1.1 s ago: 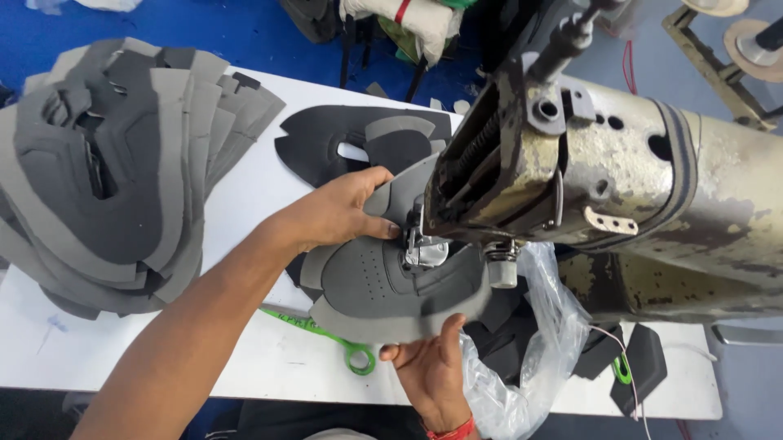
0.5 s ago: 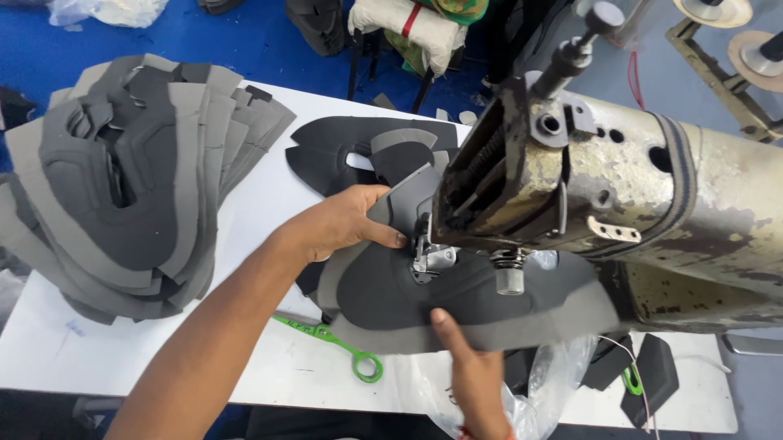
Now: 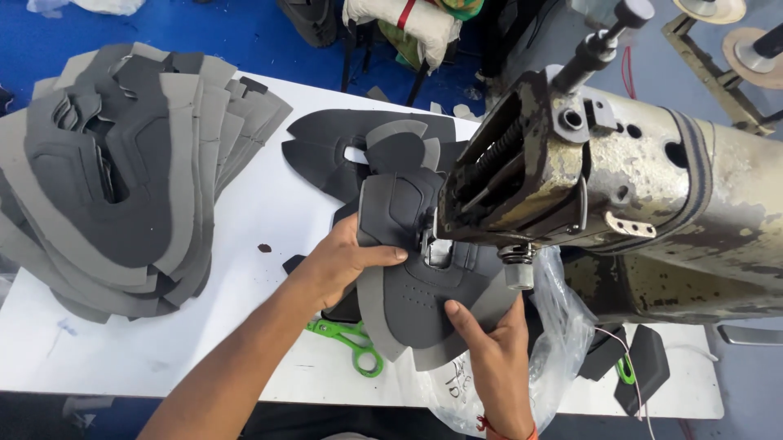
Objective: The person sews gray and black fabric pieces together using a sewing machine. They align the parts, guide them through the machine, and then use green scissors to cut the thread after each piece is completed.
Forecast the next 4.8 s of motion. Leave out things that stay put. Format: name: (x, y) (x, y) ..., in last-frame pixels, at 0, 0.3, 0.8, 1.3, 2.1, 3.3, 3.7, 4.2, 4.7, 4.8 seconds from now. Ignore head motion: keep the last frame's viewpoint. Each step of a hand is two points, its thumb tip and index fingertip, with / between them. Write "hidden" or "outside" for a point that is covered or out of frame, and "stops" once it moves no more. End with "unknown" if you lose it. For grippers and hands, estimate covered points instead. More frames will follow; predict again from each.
green scissors: (346, 340) (346, 340) (346, 340) (349, 354) (358, 372) (275, 424) (266, 390) (314, 369) (367, 344) (367, 344)
gray and black shoe upper: (306, 266) (306, 266) (306, 266) (306, 266) (288, 281) (10, 329) (90, 294) (114, 184) (394, 134) (421, 142)
left hand: (403, 256)/(400, 223) (407, 258)/(401, 227) (409, 257)/(399, 226) (344, 230)/(345, 230) (372, 242)/(349, 209) (69, 303)/(105, 272) (120, 329)/(131, 297) (118, 219)/(119, 229) (418, 86)/(420, 51) (400, 167)/(376, 189)
right hand: (452, 303)/(473, 272) (468, 285)/(482, 264) (477, 287)/(481, 272) (376, 377)/(381, 350) (370, 411)/(388, 405) outside outside (321, 434)/(351, 418) (418, 377)/(428, 365) (456, 371)/(476, 340)

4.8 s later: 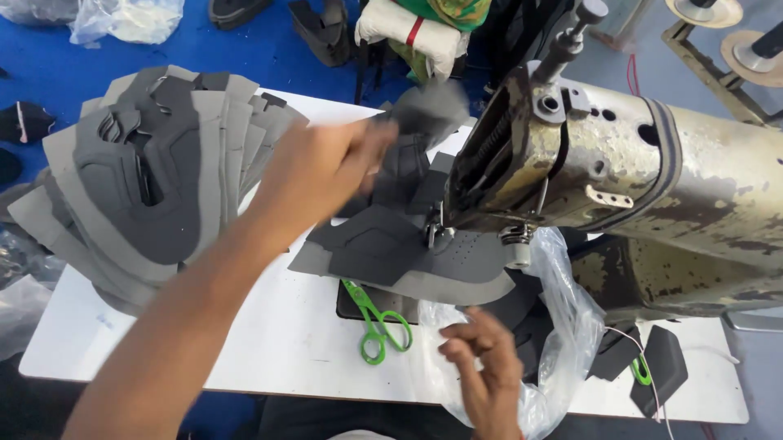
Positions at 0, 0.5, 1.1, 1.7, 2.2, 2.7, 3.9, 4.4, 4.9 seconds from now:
gray and black shoe upper: (410, 253) (391, 253) (386, 228) (376, 200) (388, 208) stops
gray and black shoe upper: (144, 177) (144, 177) (144, 177) (144, 177) (144, 177) (136, 181) (135, 188) (164, 265) (459, 362)
small black fabric patch: hidden hidden hidden hidden (493, 293) (495, 295) (477, 310) (539, 330) (614, 354)
left hand: (390, 146)/(370, 168) (397, 260)/(401, 272) (400, 243)/(402, 252) (396, 216)/(399, 211) (337, 291)/(339, 282) (133, 222)/(95, 257) (126, 208)/(35, 205) (128, 304)/(127, 279) (422, 386)/(428, 366)
right hand: (451, 340)/(469, 312) (458, 282)/(466, 254) (462, 266)/(472, 246) (502, 249)/(506, 238) (489, 322)/(496, 302) (517, 320)/(528, 318) (477, 381)/(470, 366) (350, 431)/(325, 426) (580, 386)/(587, 374)

